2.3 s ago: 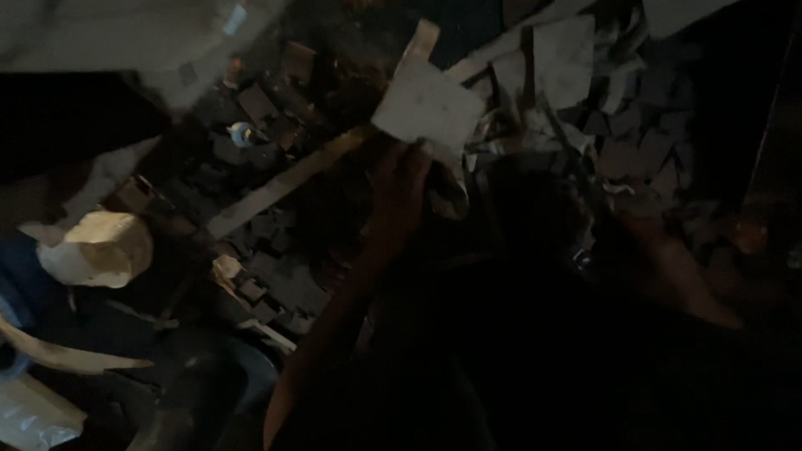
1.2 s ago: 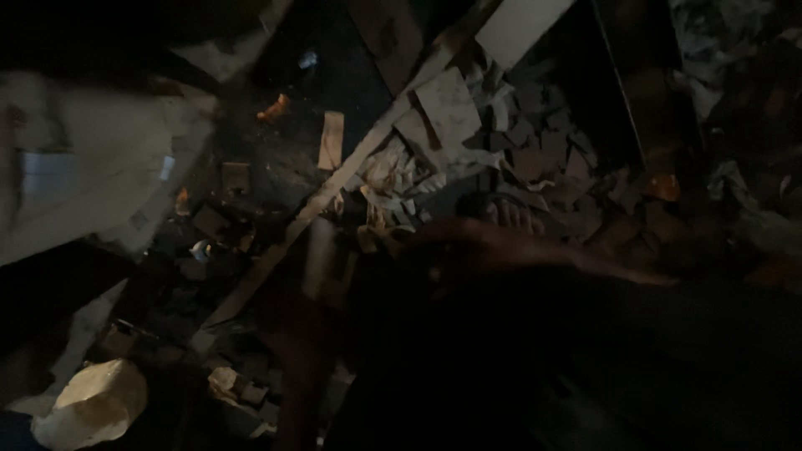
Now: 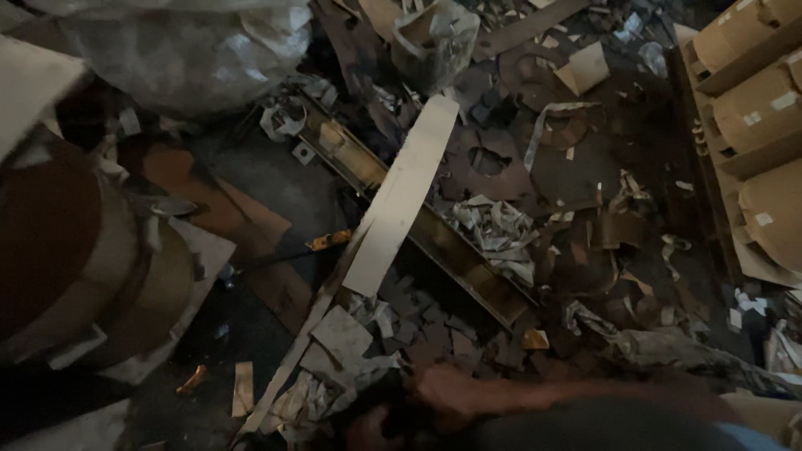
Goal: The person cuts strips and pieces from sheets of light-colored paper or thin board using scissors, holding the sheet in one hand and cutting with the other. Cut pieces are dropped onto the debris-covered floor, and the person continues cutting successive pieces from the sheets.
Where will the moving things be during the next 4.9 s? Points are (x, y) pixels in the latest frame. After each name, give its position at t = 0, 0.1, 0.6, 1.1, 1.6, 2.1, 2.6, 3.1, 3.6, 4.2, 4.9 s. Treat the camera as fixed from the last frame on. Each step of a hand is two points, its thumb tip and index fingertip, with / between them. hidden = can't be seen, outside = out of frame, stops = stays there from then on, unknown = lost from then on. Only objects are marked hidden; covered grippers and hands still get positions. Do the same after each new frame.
light-colored paper piece cut into strips: hidden hidden hidden hidden hidden hidden hidden hidden (405, 411) (420, 409) (426, 424)
dark metal scissors: hidden hidden hidden hidden hidden hidden hidden hidden (404, 375) (423, 386) hidden
left hand: (414, 427)/(401, 403) (414, 429)/(402, 405) (420, 431)/(410, 408) (432, 441)/(422, 415) outside/(431, 430) (439, 450)/(433, 428) outside (425, 443)/(425, 437) (394, 411)/(392, 398) (415, 430)/(406, 411) (433, 425)/(421, 426)
right hand: (436, 417)/(423, 406) (433, 415)/(426, 409) (438, 413)/(439, 406) (435, 439)/(432, 436) (444, 448)/(435, 442) outside/(440, 450) outside (436, 424)/(418, 397) (428, 383)/(408, 367) (454, 402)/(445, 393) (454, 392)/(440, 388)

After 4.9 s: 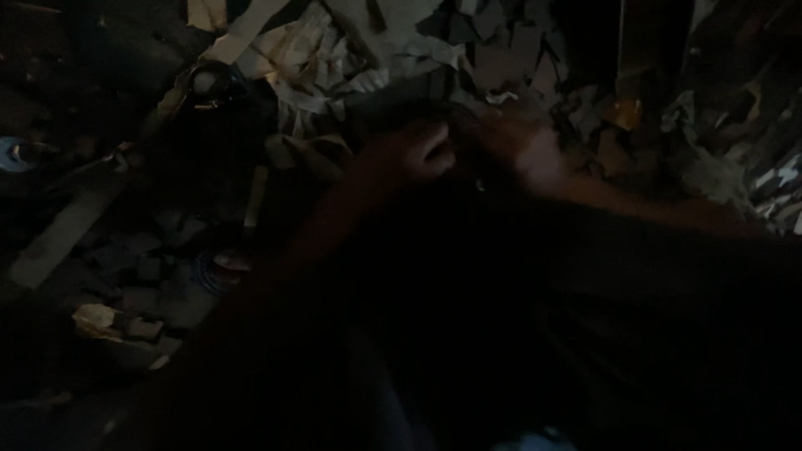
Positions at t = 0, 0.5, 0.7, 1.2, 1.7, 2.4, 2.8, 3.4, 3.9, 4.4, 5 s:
light-colored paper piece cut into strips: (446, 152) (450, 167) (449, 177) (452, 169) (450, 152) (354, 110) (340, 109) (324, 109) (297, 121) (325, 125) (344, 129)
dark metal scissors: hidden hidden hidden hidden hidden (397, 128) (364, 100) (371, 113) (342, 127) (357, 116) (373, 120)
left hand: (447, 155)/(431, 149) (452, 178)/(453, 162) (453, 179)/(449, 163) (438, 173)/(437, 173) (452, 145)/(449, 137) (372, 144)/(361, 120) (357, 142)/(342, 109) (337, 138)/(317, 101) (327, 155)/(289, 99) (343, 165)/(301, 108) (389, 165)/(346, 105)
right hand: (488, 131)/(476, 119) (482, 178)/(468, 155) (481, 171)/(462, 145) (486, 178)/(459, 146) (461, 152)/(460, 135) (401, 151)/(396, 106) (405, 140)/(369, 108) (385, 119)/(367, 111) (336, 144)/(331, 121) (355, 136)/(365, 92) (384, 118)/(382, 99)

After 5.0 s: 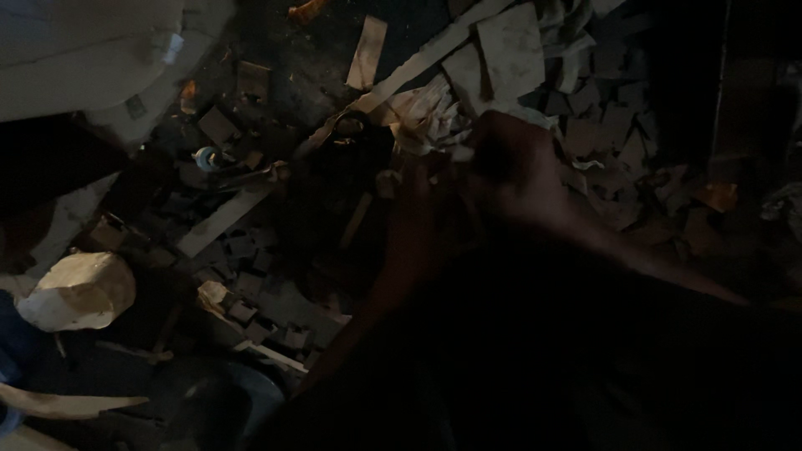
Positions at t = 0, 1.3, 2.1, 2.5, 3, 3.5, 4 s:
light-colored paper piece cut into strips: (441, 173) (451, 194) (440, 196) (444, 199) (373, 172) (427, 159) (752, 94)
left hand: (474, 209)/(447, 154) (451, 221)/(443, 208) (455, 232)/(442, 224) (466, 234)/(453, 226) (379, 193)/(363, 188) (433, 176)/(426, 108) (704, 121)/(735, 58)
right hand: (476, 168)/(477, 153) (475, 191)/(474, 190) (487, 189)/(491, 177) (475, 184)/(471, 171) (390, 177)/(385, 158) (451, 172)/(448, 149) (747, 139)/(783, 102)

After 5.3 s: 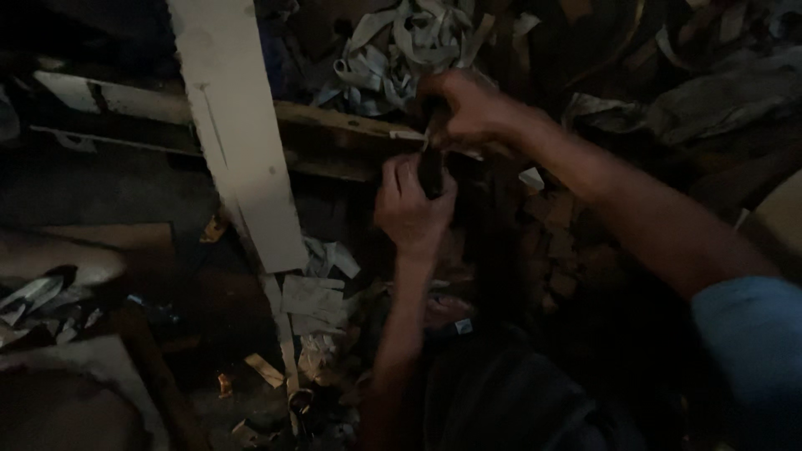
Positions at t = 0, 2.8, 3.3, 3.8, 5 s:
light-colored paper piece cut into strips: (434, 148) hidden hidden hidden (318, 297)

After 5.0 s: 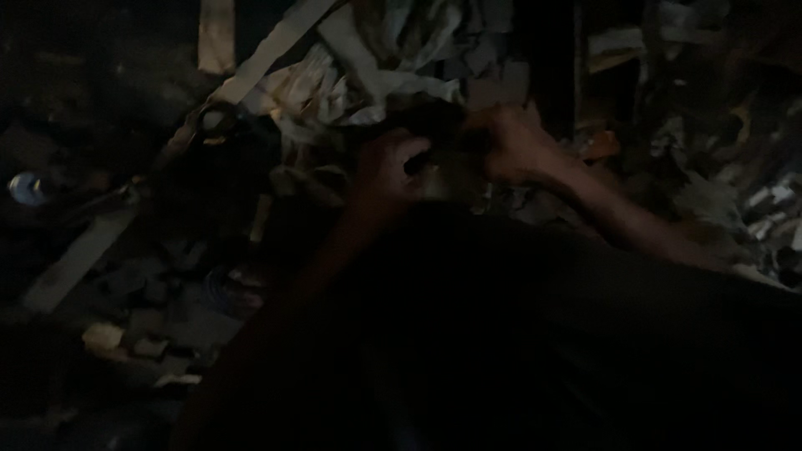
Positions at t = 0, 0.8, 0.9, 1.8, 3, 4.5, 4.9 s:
left hand: (432, 169)/(423, 143) (403, 178)/(392, 182) (402, 183)/(388, 189) (410, 225)/(413, 215) (417, 177)/(402, 184) (428, 167)/(433, 156) (426, 171)/(439, 158)
right hand: (484, 156)/(462, 129) (445, 187)/(452, 185) (437, 185)/(442, 184) (446, 230)/(440, 211) (449, 173)/(451, 157) (464, 174)/(469, 161) (480, 180)/(474, 166)

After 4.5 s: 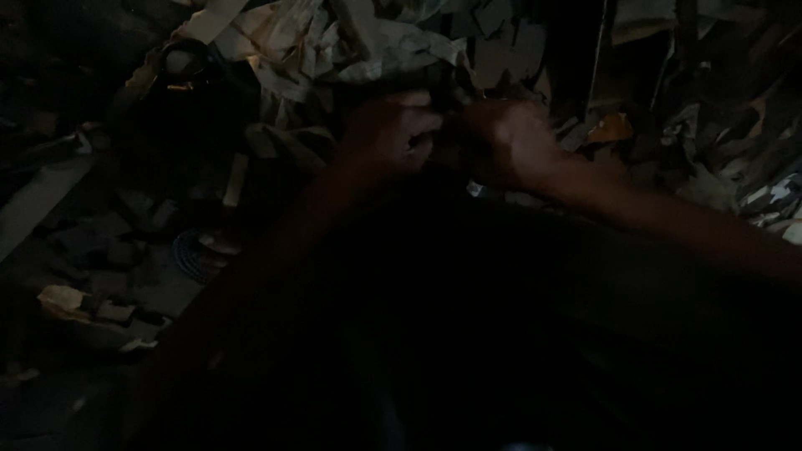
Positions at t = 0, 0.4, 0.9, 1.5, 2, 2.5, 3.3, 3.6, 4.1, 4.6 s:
dark metal scissors: hidden hidden hidden hidden hidden (460, 135) (336, 98) (326, 111) (355, 132) (361, 123)
folded light-colored paper piece: (445, 138) (447, 148) (438, 156) (452, 167) (438, 161) (420, 115) (305, 103) (302, 102) (308, 115) (325, 132)
left hand: (425, 137)/(431, 126) (422, 142)/(438, 128) (414, 149)/(434, 141) (454, 178)/(457, 159) (447, 175)/(451, 145) (405, 153)/(388, 123) (320, 146)/(289, 92) (326, 159)/(296, 97) (335, 147)/(291, 86) (347, 158)/(296, 88)
right hand: (462, 148)/(470, 134) (479, 156)/(474, 140) (484, 161)/(472, 145) (480, 174)/(470, 155) (477, 159)/(459, 142) (472, 129)/(450, 121) (387, 141)/(361, 104) (365, 153)/(331, 129) (372, 159)/(362, 135) (353, 128)/(363, 106)

